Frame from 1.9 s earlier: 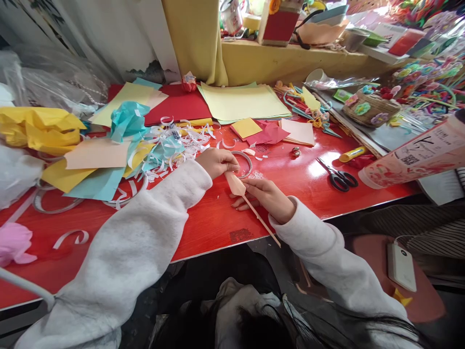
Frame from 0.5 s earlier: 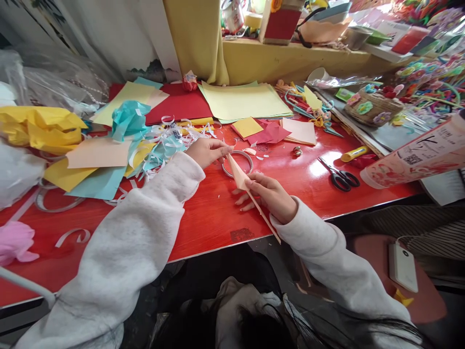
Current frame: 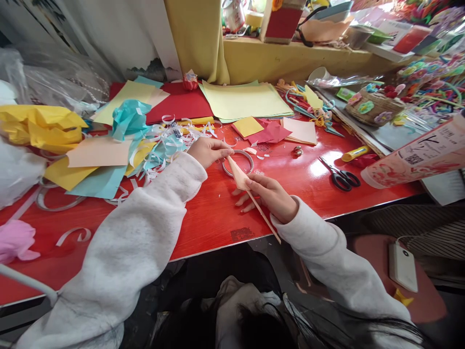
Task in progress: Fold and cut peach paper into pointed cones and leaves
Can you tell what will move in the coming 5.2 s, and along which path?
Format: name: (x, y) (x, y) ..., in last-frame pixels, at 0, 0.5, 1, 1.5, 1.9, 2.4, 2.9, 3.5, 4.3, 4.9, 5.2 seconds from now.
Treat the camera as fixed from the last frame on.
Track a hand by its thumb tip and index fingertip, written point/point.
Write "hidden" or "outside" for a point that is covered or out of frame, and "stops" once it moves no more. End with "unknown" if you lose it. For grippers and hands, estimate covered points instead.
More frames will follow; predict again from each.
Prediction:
peach paper cone with long stem: (243, 182) (239, 182) (231, 181) (239, 187) (245, 179) (243, 163) (231, 148) (216, 158) (215, 167) (214, 155) (212, 141)
left hand: (235, 152)/(234, 153) (237, 150)/(233, 152) (242, 153)/(235, 153) (244, 141)/(232, 138) (250, 168)/(240, 171) (251, 163)/(242, 165) (241, 160)/(232, 161) (210, 126)/(212, 135) (205, 120)/(207, 132) (208, 119)/(211, 131) (213, 126)/(206, 140)
right hand: (246, 181)/(239, 182) (242, 185)/(238, 180) (243, 184)/(237, 181) (241, 181)/(238, 187) (249, 176)/(244, 180) (249, 172)/(244, 177) (233, 146)/(232, 148) (214, 150)/(214, 158) (209, 157)/(207, 168) (213, 148)/(214, 161) (216, 141)/(217, 153)

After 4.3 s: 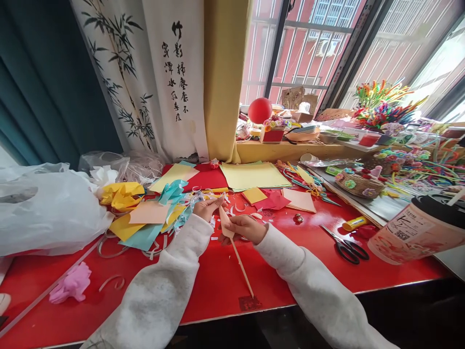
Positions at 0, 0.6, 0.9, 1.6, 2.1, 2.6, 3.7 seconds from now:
peach paper cone with long stem: (229, 231) (229, 221) (228, 210) (230, 211) (232, 208) (237, 209) (244, 193)
left hand: (224, 198)/(225, 204) (226, 198)/(228, 203) (230, 202)/(224, 209) (231, 203)/(228, 211) (235, 207)/(229, 212) (240, 211)/(236, 212) (246, 221)/(241, 220)
right hand: (225, 224)/(223, 230) (229, 217)/(229, 225) (231, 212)/(231, 218) (234, 211)/(233, 214) (237, 207)/(236, 212) (241, 204)/(241, 207) (235, 212)/(229, 213)

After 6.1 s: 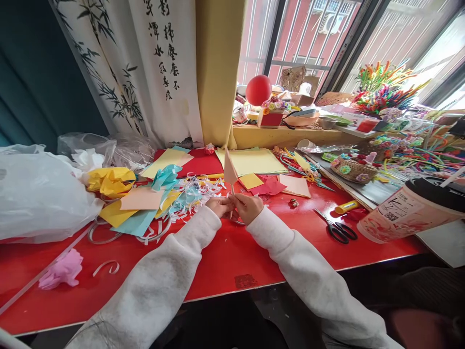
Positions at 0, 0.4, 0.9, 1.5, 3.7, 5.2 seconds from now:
peach paper cone with long stem: (231, 177) (243, 168) (242, 170) (239, 174) (252, 170) (247, 180)

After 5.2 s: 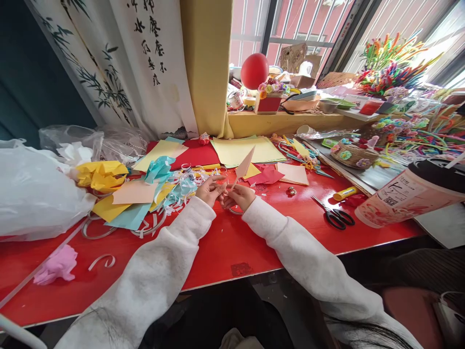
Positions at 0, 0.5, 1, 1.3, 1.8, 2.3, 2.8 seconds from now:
peach paper cone with long stem: (242, 170) (242, 165) (235, 165) (232, 167) (232, 165) (229, 169) (235, 160)
left hand: (228, 184)/(226, 181) (226, 190)/(230, 185) (224, 190)/(231, 187) (224, 191)/(229, 187) (229, 192)/(230, 189) (230, 199)/(233, 188) (228, 189)/(224, 179)
right hand: (224, 190)/(225, 189) (229, 184)/(226, 178) (228, 191)/(223, 184) (227, 192)/(222, 190) (224, 192)/(225, 191) (232, 191)/(230, 196) (230, 184)/(228, 174)

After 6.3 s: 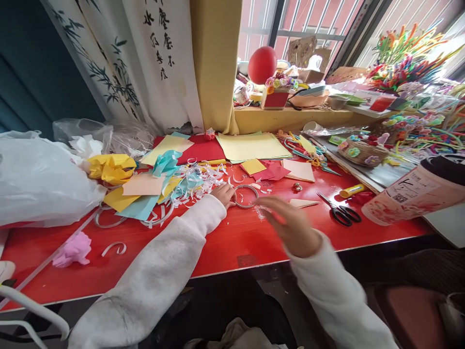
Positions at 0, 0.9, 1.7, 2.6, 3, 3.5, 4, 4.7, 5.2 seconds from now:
peach paper cone with long stem: (298, 203) (298, 203) (298, 203) (298, 203) (298, 203) (298, 203) (298, 203) (299, 202) (244, 179)
thin roll of double-sided tape: (246, 197) (234, 177) (229, 177) (232, 181) (231, 182) (234, 186) (233, 181) (234, 195) (234, 195)
left hand: (234, 203)/(234, 200) (234, 183)/(232, 181) (230, 177)/(228, 177) (236, 179)/(232, 176) (229, 179)/(230, 183) (225, 180)/(227, 183) (230, 178)/(232, 176) (228, 179)/(227, 175) (231, 183)/(238, 179)
right hand: (248, 213)/(245, 199) (238, 185)/(236, 182) (235, 179)/(229, 178) (239, 182)/(231, 180) (237, 185)/(230, 184) (233, 188)/(226, 186) (236, 181)/(228, 177) (263, 202)/(270, 195) (245, 180)/(240, 180)

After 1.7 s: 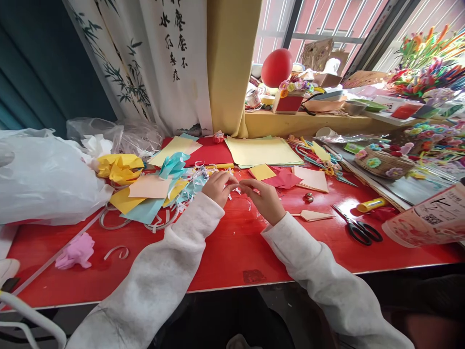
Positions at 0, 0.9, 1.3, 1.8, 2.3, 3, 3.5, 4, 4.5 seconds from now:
peach paper cone with long stem: (309, 215) (309, 215) (309, 215) (309, 215) (309, 215) (312, 216) (255, 188) (250, 190) (249, 192)
thin roll of double-sided tape: (238, 185) (241, 189) (241, 191) (244, 196) (243, 190) (243, 204) stops
left hand: (240, 185)/(238, 184) (247, 188)/(242, 184) (239, 187)/(239, 191) (234, 189)/(237, 192) (241, 188)/(244, 186) (238, 187)/(237, 184) (241, 192)/(249, 188) (240, 192)/(247, 186) (245, 190)/(240, 187)
right hand: (245, 187)/(238, 186) (249, 191)/(241, 189) (247, 194)/(239, 193) (244, 199)/(235, 195) (246, 190)/(238, 185) (273, 213)/(281, 205) (256, 190)/(250, 189) (253, 196)/(246, 196) (251, 196)/(245, 194)

